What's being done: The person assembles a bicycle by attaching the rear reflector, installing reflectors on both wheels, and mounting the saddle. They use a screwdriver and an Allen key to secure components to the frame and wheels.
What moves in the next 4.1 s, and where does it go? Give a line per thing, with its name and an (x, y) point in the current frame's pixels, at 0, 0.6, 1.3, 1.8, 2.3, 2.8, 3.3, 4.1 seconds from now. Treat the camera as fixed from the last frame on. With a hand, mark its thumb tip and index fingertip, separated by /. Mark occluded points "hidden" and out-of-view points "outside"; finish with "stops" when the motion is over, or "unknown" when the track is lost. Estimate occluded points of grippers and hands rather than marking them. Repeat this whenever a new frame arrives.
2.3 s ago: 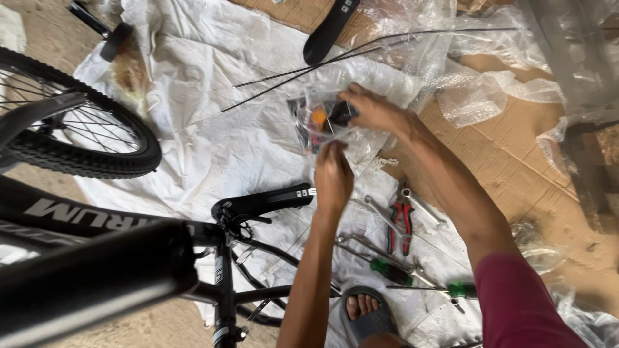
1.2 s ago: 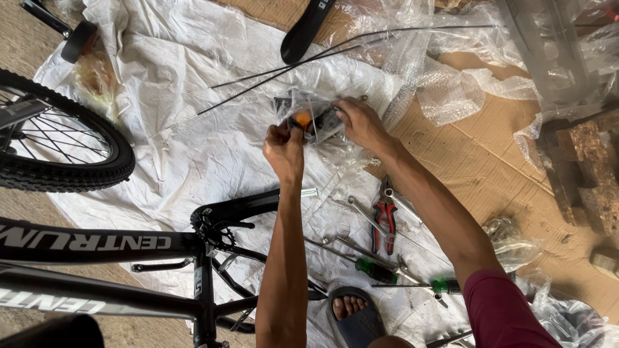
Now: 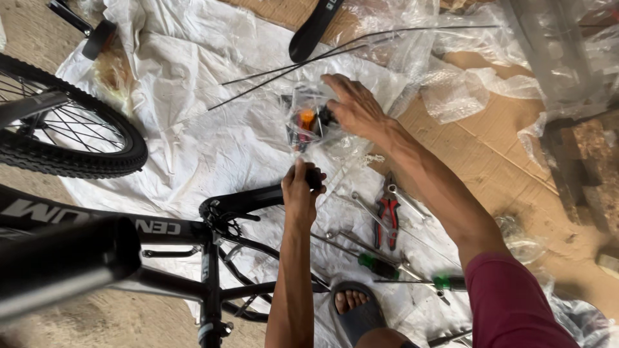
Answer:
clear plastic bag of reflectors: (311, 116) (325, 127) stops
red rear reflector with black clamp: (309, 177) (311, 205) (334, 288) (322, 286) (336, 262) (359, 252) (352, 217) (324, 209)
long screwdriver with green and black handle: (432, 282) (432, 282) (432, 282) (432, 282) (440, 273) (423, 257) (396, 234) (397, 303)
left hand: (299, 160)/(313, 166) (297, 214)/(299, 197) (325, 273)/(327, 253) (299, 253)/(321, 262) (314, 238)/(334, 253) (327, 225)/(360, 239) (359, 246)/(344, 217) (313, 224)/(316, 217)
right hand: (334, 115)/(333, 112) (353, 212)/(351, 198) (374, 294)/(350, 283) (341, 286)/(317, 276) (458, 280)/(453, 266) (395, 259)/(391, 236) (369, 228)/(364, 227) (410, 315)/(414, 286)

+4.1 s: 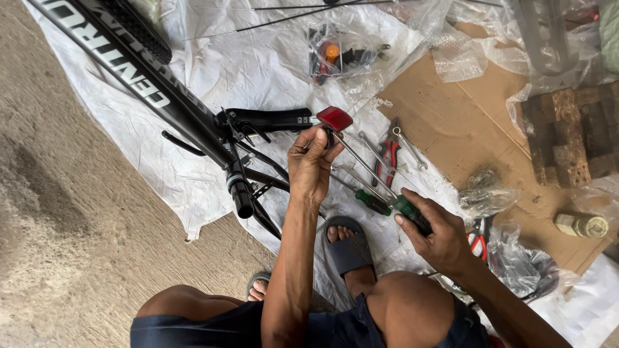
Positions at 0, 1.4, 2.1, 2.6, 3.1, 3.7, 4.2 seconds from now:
red rear reflector with black clamp: (333, 121) (337, 125) (324, 119) stops
long screwdriver with green and black handle: (393, 195) (405, 194) (401, 171) (402, 171) (407, 158) (409, 152) (414, 148)
right hand: (399, 218)/(407, 189) (417, 214)/(399, 186) (433, 195)/(419, 169) (425, 190)/(425, 158) (433, 177)/(434, 157) (434, 168)/(442, 143) (434, 161)/(445, 142)

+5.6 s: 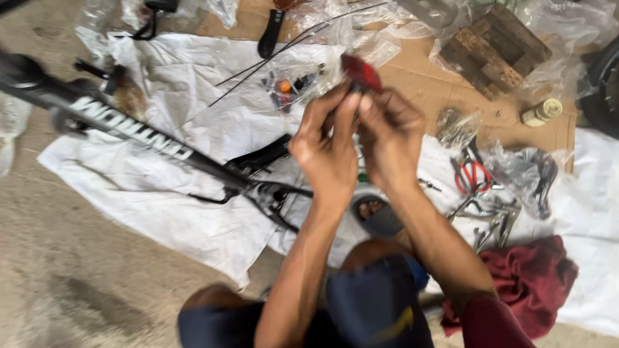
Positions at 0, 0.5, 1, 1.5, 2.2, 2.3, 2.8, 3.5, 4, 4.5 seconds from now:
red rear reflector with black clamp: (360, 74) (312, 118) (290, 150) (291, 199) (286, 207) stops
long screwdriver with green and black handle: hidden (380, 151) (380, 151) (380, 151) (380, 151) (380, 151) (380, 151) (388, 151) (378, 226) (263, 329)
left hand: (351, 102)/(346, 90) (314, 107)/(311, 112) (279, 155)/(270, 134) (280, 206)/(287, 180) (285, 208)/(289, 183) (271, 210)/(265, 180) (319, 259)/(324, 255) (215, 262)/(218, 256) (241, 114)/(249, 110) (240, 153)/(256, 158)
right hand: (362, 98)/(361, 95) (378, 123)/(366, 117) (293, 157)/(298, 149) (303, 200)/(303, 195) (353, 208)/(346, 201) (358, 210)/(352, 197) (336, 270)/(308, 251) (406, 151)/(394, 145) (385, 258)/(399, 228) outside/(311, 340)

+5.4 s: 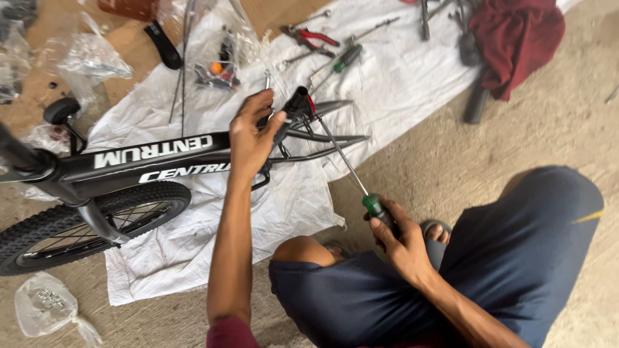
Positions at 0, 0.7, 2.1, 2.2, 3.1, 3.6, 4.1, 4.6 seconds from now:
long screwdriver with green and black handle: (364, 191) (344, 190) (335, 195) (338, 191) (331, 193) (337, 185) (345, 177) (340, 186)
left hand: (282, 112)/(271, 92) (296, 116)/(291, 103) (288, 136)/(286, 115) (288, 135)/(287, 114) (286, 131)/(285, 112) (291, 121)/(286, 104) (289, 128)/(287, 110) (285, 134)/(286, 114)
right hand: (372, 223)/(372, 198) (350, 219)/(356, 193) (348, 225)/(347, 224) (348, 221)/(348, 218) (343, 218)/(339, 215) (363, 205)/(345, 209) (350, 226)/(364, 196) (341, 219)/(352, 203)

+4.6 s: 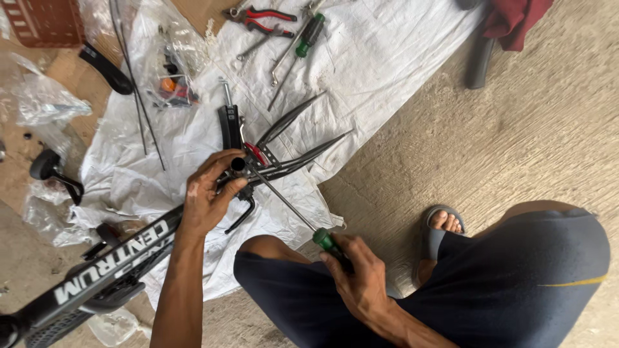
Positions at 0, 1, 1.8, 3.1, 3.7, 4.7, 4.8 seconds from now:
left hand: (247, 178)/(242, 155) (255, 171)/(253, 146) (255, 166)/(250, 143) stops
right hand: (323, 257)/(332, 238) (322, 252)/(330, 235) (313, 256)/(323, 242) (312, 253)/(319, 237) (313, 242)/(325, 225) (305, 234)/(300, 210) (305, 234)/(301, 214)

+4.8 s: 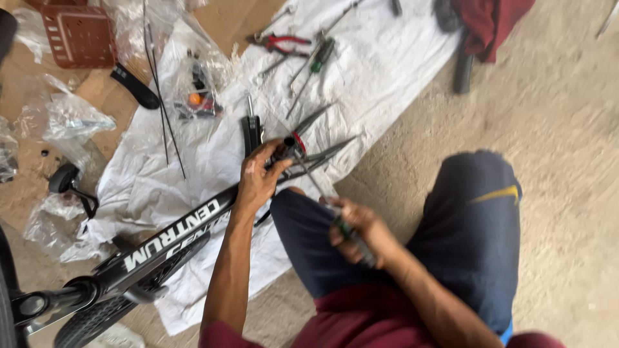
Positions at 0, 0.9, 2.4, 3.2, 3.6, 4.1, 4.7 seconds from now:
long screwdriver with green and black handle: (333, 213) (381, 54) hidden hidden hidden hidden hidden
orange wheel reflector: (194, 99) (194, 99) (189, 94) (184, 325) (153, 326) (125, 315) (131, 312)
black Centrum bicycle: (172, 236) (172, 236) (172, 236) (172, 236) (153, 226) (148, 200) (151, 215)
left hand: (291, 158)/(283, 138) (305, 159)/(291, 143) (319, 307)/(309, 312) (188, 309)/(181, 308) (152, 314)/(140, 319) (122, 308)/(111, 310) (124, 302)/(123, 303)
right hand: (336, 216)/(328, 202) (378, 56)/(393, 49) (184, 96)/(179, 82) (184, 298)/(171, 303) (92, 328)/(80, 334) (66, 314)/(36, 316) (75, 312)/(54, 319)

